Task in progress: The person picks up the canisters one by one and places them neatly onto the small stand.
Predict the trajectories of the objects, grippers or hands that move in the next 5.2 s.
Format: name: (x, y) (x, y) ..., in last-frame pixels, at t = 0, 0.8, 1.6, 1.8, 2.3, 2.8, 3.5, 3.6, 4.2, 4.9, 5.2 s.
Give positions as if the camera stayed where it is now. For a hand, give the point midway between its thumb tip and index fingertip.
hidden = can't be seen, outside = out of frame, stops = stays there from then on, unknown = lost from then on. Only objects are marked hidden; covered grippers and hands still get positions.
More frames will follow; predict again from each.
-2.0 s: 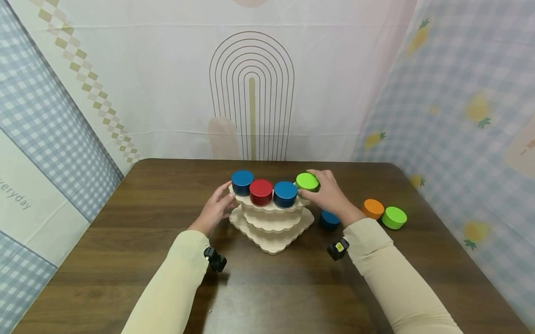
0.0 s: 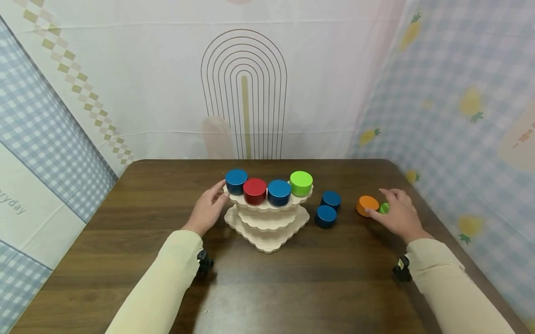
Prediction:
lime green canister: (385, 209) (389, 212) (390, 213) (391, 213) (395, 213) (387, 209) (358, 207) (354, 207) (328, 210) (310, 213) (308, 212)
right hand: (374, 199) (385, 206) (389, 212) (390, 213) (395, 212) (385, 208) (357, 207) (353, 206) (328, 209) (310, 214) (307, 212)

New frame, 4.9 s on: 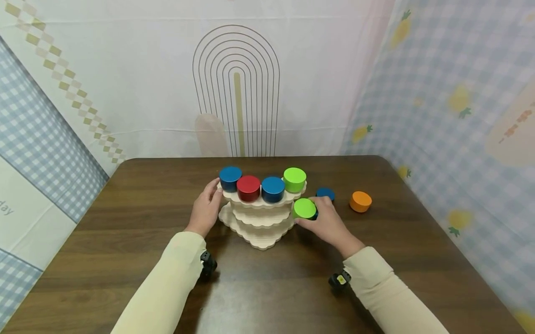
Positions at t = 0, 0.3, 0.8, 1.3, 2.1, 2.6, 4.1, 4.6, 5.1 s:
lime green canister: (304, 210) (302, 209) (299, 208) (299, 208) (291, 207) stops
right hand: (304, 210) (301, 209) (299, 208) (298, 208) (290, 206) (290, 207) (339, 195) (352, 195) (358, 196)

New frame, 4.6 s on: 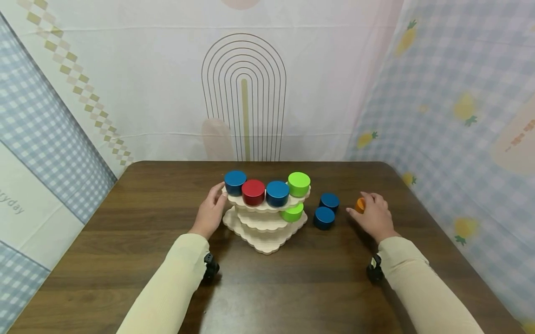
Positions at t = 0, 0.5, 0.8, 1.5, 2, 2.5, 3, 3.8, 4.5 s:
orange canister: (361, 205) (364, 205) (365, 206) (367, 208) (358, 205) (347, 208) (327, 216) (296, 228) (278, 226)
right hand: (356, 201) (363, 202) (365, 204) (367, 207) (359, 204) (347, 206) (327, 215) (295, 228) (278, 227)

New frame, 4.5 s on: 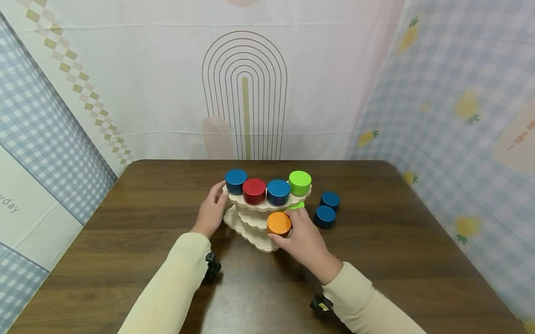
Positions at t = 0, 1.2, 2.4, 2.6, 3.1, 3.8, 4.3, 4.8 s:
orange canister: (279, 225) (271, 222) (262, 217) stops
right hand: (278, 226) (271, 224) (271, 218) (278, 218) (304, 215) (323, 207) (327, 209) (327, 213)

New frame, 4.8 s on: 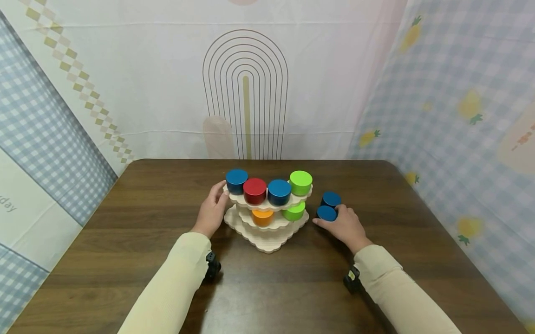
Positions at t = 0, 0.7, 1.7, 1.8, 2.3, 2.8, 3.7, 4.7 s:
blue canister: (326, 215) (327, 215) (315, 216) (313, 216) (307, 217) (304, 217) (300, 221) (297, 223)
right hand: (328, 213) (328, 214) (315, 216) (314, 217) (306, 217) (301, 217) (297, 217) (320, 203)

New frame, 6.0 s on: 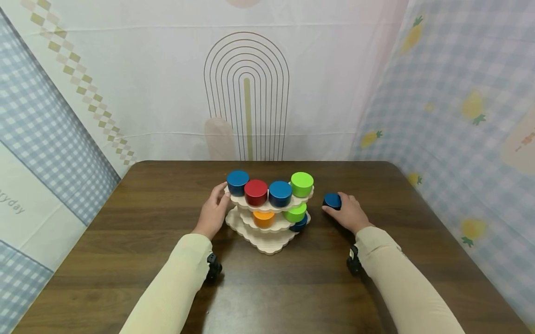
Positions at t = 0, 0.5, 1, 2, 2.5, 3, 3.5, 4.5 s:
blue canister: (332, 202) (333, 203) (332, 208) (314, 232) (299, 240) (286, 243) (279, 245) (276, 243)
right hand: (333, 199) (334, 201) (333, 206) (314, 232) (298, 240) (285, 243) (279, 245) (280, 245)

